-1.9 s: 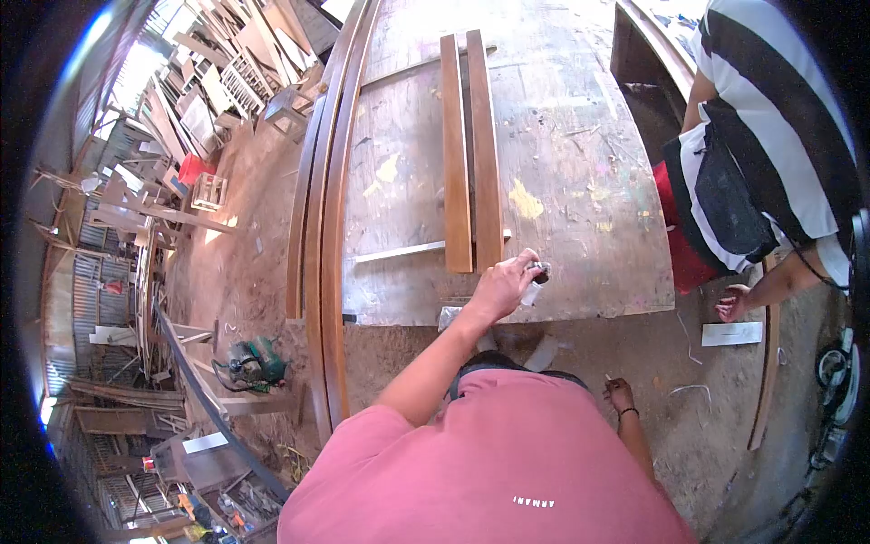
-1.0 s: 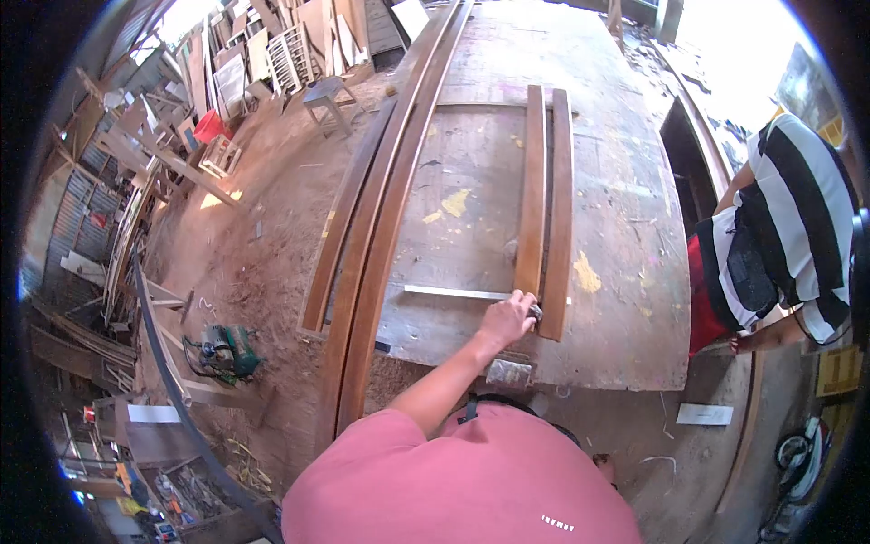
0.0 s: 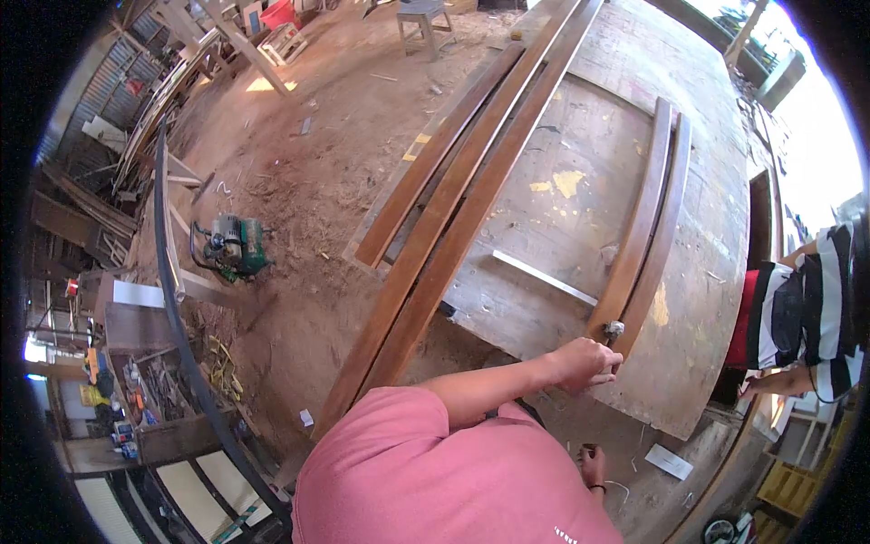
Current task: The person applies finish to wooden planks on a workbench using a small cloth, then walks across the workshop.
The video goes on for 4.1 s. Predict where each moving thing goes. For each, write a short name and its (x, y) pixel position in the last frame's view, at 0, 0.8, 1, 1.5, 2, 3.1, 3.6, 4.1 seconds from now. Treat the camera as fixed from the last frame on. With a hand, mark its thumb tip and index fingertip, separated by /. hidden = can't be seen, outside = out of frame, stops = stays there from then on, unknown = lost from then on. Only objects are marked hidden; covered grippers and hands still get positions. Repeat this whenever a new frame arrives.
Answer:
left hand: (612, 379)/(610, 368) outside outside outside outside outside outside outside
right hand: (584, 451)/(586, 449) outside outside outside/(470, 542) outside outside outside outside

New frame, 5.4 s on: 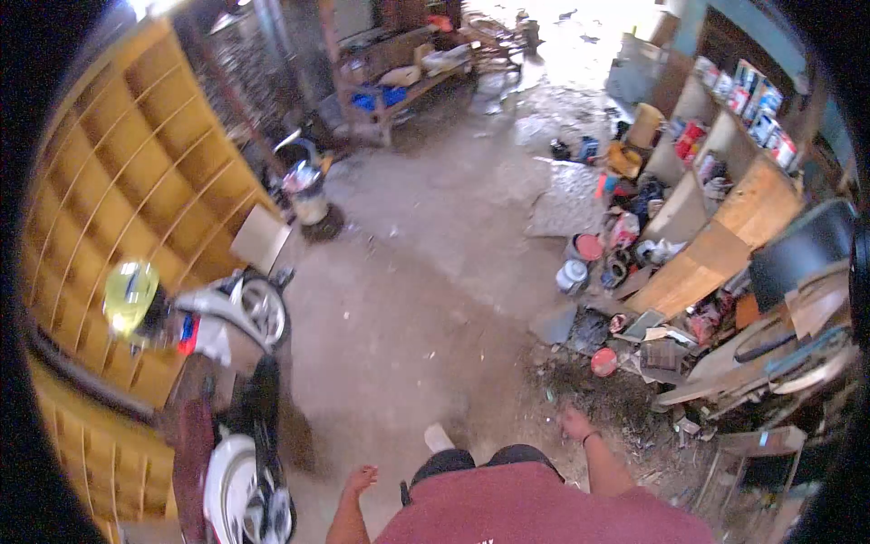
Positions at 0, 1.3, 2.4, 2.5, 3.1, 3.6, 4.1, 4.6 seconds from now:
left hand: (375, 469)/(376, 471) (393, 266)/(391, 274) (425, 162)/(421, 168) (431, 155)/(428, 161) (438, 149)/(437, 153) (461, 108)/(458, 113) (449, 116)/(447, 121) (465, 102)/(462, 106)
right hand: (560, 422)/(563, 420) (530, 300)/(532, 299) (523, 178)/(524, 179) (515, 151)/(516, 154) (538, 180)/(541, 186) (540, 92)/(543, 97) (541, 122)/(543, 126) (552, 108)/(553, 111)

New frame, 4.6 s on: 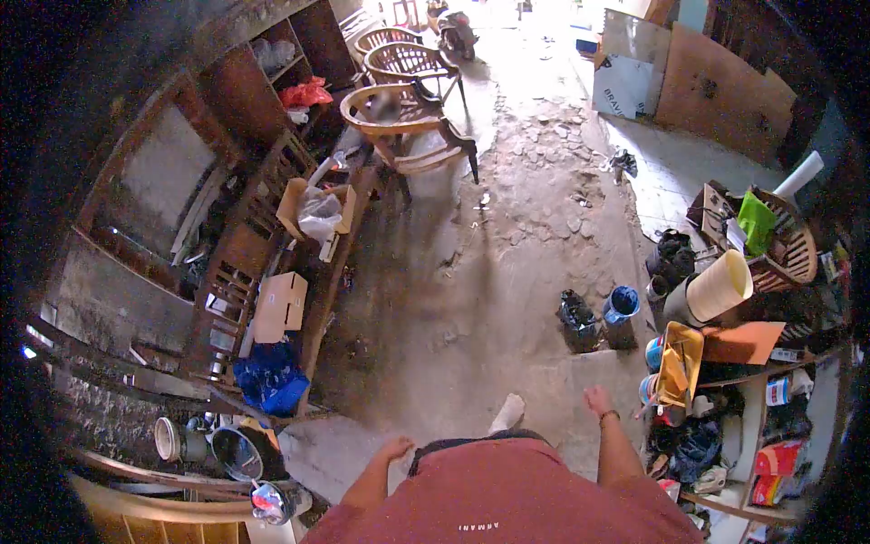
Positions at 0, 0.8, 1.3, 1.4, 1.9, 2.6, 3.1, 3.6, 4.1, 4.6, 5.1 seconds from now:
left hand: (414, 445)/(412, 445) (416, 401)/(411, 403) (430, 268)/(428, 270) (426, 273)/(423, 275) (438, 286)/(434, 295) (493, 227)/(485, 231) (506, 200)/(504, 208) (481, 188)/(477, 194) (479, 175)/(475, 182) (497, 164)/(491, 172) (532, 143)/(526, 147)
right hand: (584, 393)/(585, 396) (582, 405)/(582, 411) (544, 315)/(548, 319) (544, 309)/(546, 312) (575, 304)/(577, 310) (600, 274)/(600, 279) (603, 264)/(602, 273) (578, 202)/(579, 208) (575, 205)/(576, 211) (581, 167)/(582, 173) (594, 165)/(596, 170)

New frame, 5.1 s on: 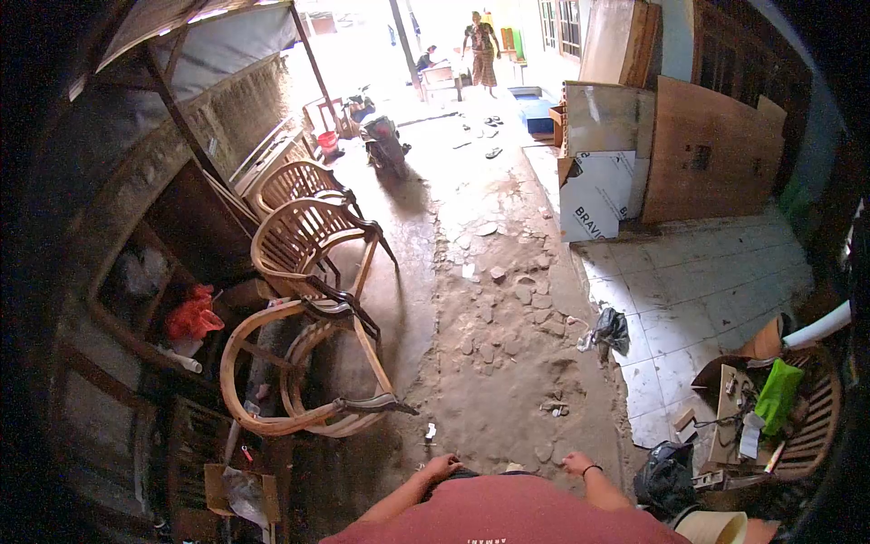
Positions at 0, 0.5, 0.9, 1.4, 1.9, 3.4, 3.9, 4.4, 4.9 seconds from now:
left hand: (461, 466)/(455, 463) (448, 447)/(442, 445) (450, 430)/(444, 429) (455, 456)/(449, 453) (456, 468)/(449, 465) (483, 481)/(482, 479) outside outside outside
right hand: (561, 462)/(563, 464) (565, 461)/(566, 465) (558, 453)/(560, 455) (571, 472)/(573, 475) (571, 477)/(573, 478) outside outside outside outside

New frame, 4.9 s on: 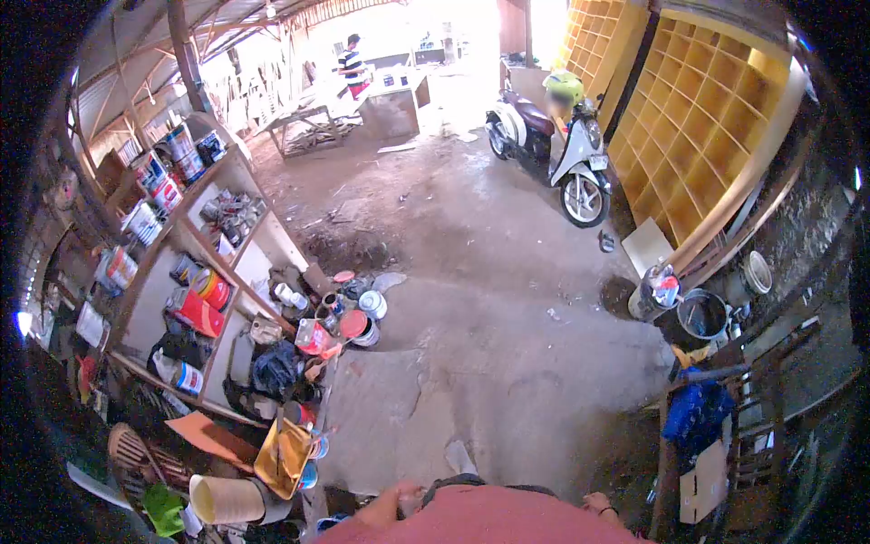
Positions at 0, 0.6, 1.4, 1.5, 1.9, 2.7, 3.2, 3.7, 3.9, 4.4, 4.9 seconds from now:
left hand: (425, 482)/(422, 482) (434, 393)/(428, 396) (469, 296)/(465, 302) (468, 292)/(463, 297) (470, 206)/(468, 211) (460, 217)/(460, 223) (434, 183)/(433, 188) (410, 153)/(408, 158) (410, 160)/(408, 165) (405, 157)/(404, 160) (374, 147)/(373, 150)
right hand: (581, 498)/(584, 502) (566, 419)/(565, 423) (565, 309)/(567, 314) (574, 320)/(576, 324) (571, 271)/(570, 277) (533, 178)/(536, 181) (484, 154)/(487, 156) (473, 151)/(476, 154) (456, 140)/(458, 142) (407, 52)/(405, 51) (375, 57)/(374, 56)

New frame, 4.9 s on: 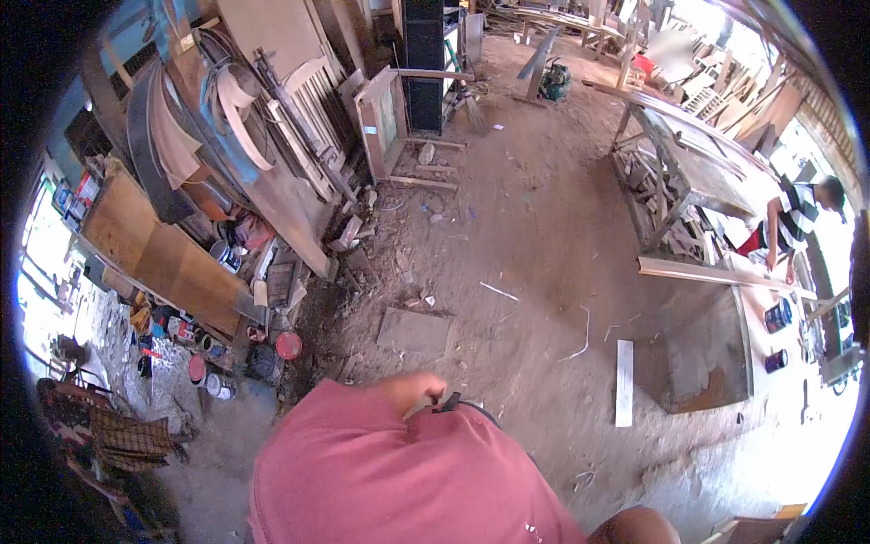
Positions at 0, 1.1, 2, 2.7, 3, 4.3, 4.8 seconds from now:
left hand: (441, 401)/(440, 396) (521, 288)/(517, 291) (528, 189)/(521, 190) (546, 127)/(542, 129) (549, 110)/(546, 113) (572, 92)/(570, 94) (583, 97)/(581, 99)
right hand: outside (726, 146)/(726, 136) (657, 65)/(656, 59) (632, 58)/(632, 57) (604, 90)/(602, 93) (587, 112)/(585, 114) (577, 111)/(573, 113)

